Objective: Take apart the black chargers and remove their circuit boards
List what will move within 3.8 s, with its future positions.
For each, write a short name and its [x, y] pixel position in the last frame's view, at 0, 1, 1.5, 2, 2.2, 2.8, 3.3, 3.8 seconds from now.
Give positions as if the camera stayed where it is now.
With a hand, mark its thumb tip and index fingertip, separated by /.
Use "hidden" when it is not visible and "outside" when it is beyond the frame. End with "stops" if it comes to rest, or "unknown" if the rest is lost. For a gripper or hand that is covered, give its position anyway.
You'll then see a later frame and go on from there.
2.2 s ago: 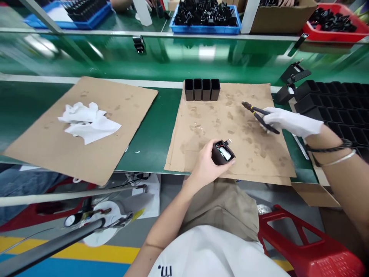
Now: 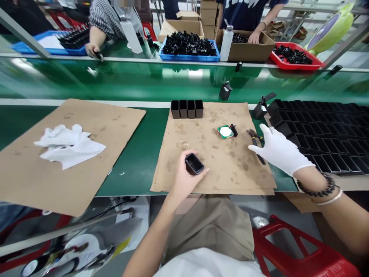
black charger shell: [194, 164] hidden hidden [198, 165] [203, 160] [208, 107] [205, 109] [205, 109]

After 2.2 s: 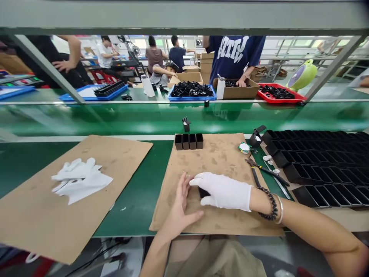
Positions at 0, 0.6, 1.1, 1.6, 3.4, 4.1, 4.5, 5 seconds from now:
black charger shell: [204, 193] [207, 139] stops
bunch of black charger shells: hidden hidden hidden hidden outside [277, 177] [210, 169] [213, 169]
left hand: [202, 207]/[185, 173] [205, 204]/[187, 173] [204, 202]/[190, 174] [209, 205]/[202, 182] [213, 206]/[208, 187] [212, 205]/[208, 185] [208, 203]/[195, 175] [214, 194]/[197, 166]
right hand: [203, 198]/[190, 183] [206, 142]/[198, 131] [204, 144]/[201, 127] [310, 204]/[307, 180] outside unknown

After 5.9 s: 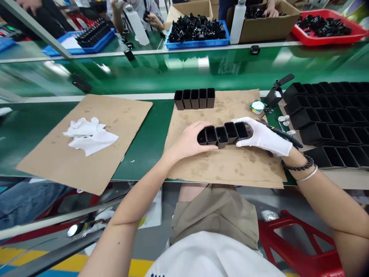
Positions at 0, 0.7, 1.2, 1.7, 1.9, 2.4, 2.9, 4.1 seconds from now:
black charger shell: [242, 130] [241, 133] [247, 133] [242, 134] [242, 132] [242, 133] [243, 133] [244, 137]
left hand: [218, 149]/[213, 127] [219, 145]/[216, 129] [218, 146]/[215, 127] [218, 148]/[215, 122] [211, 147]/[210, 121] [209, 144]/[207, 127] [213, 141]/[196, 136] [222, 151]/[220, 128]

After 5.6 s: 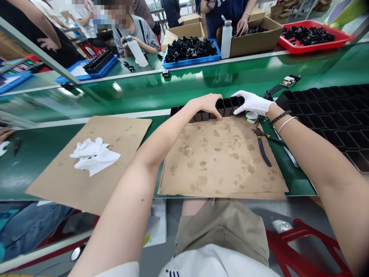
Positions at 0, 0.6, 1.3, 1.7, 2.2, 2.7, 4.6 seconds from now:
black charger shell: [240, 103] [243, 105] [244, 108] [245, 111] [233, 136] [232, 136] [218, 59]
green circuit board with black plug cap: [289, 81] [289, 81] [289, 81] [289, 81] [250, 77] [228, 75] [270, 44]
left hand: [221, 120]/[222, 100] [228, 119]/[230, 101] [238, 115]/[235, 102] [235, 120]/[238, 96] [238, 149]/[237, 117] [239, 150]/[239, 131] [255, 80]/[260, 1]

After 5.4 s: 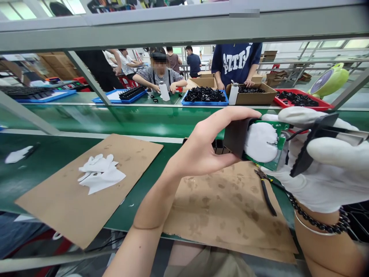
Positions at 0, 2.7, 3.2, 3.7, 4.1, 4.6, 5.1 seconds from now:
black charger shell: [238, 138] hidden [245, 204] [249, 204] stops
left hand: [250, 153]/[267, 122] [195, 186]/[195, 180] [235, 220]/[228, 192] [253, 216]/[244, 199] [248, 216]/[246, 205] [246, 215]/[247, 194] [243, 213]/[249, 196]

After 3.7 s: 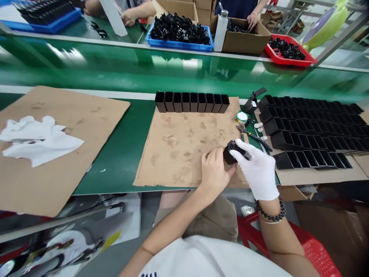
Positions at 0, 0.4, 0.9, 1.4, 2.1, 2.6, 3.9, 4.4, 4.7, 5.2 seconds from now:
green circuit board with black plug cap: [232, 148] [231, 151] [235, 153] [234, 152] [232, 154] stops
left hand: [232, 163]/[226, 151] [228, 164]/[227, 156] [226, 163]/[229, 146] [223, 162]/[230, 148] [227, 152]/[228, 159] [226, 152]/[233, 153] [228, 151]/[227, 147] [228, 152]/[232, 152] [226, 154]/[234, 154] [227, 154]/[233, 150]
right hand: [232, 150]/[234, 140] [232, 155]/[229, 153] [228, 160]/[228, 151] [232, 161]/[230, 148] [232, 164]/[229, 152] [228, 161]/[227, 153] stops

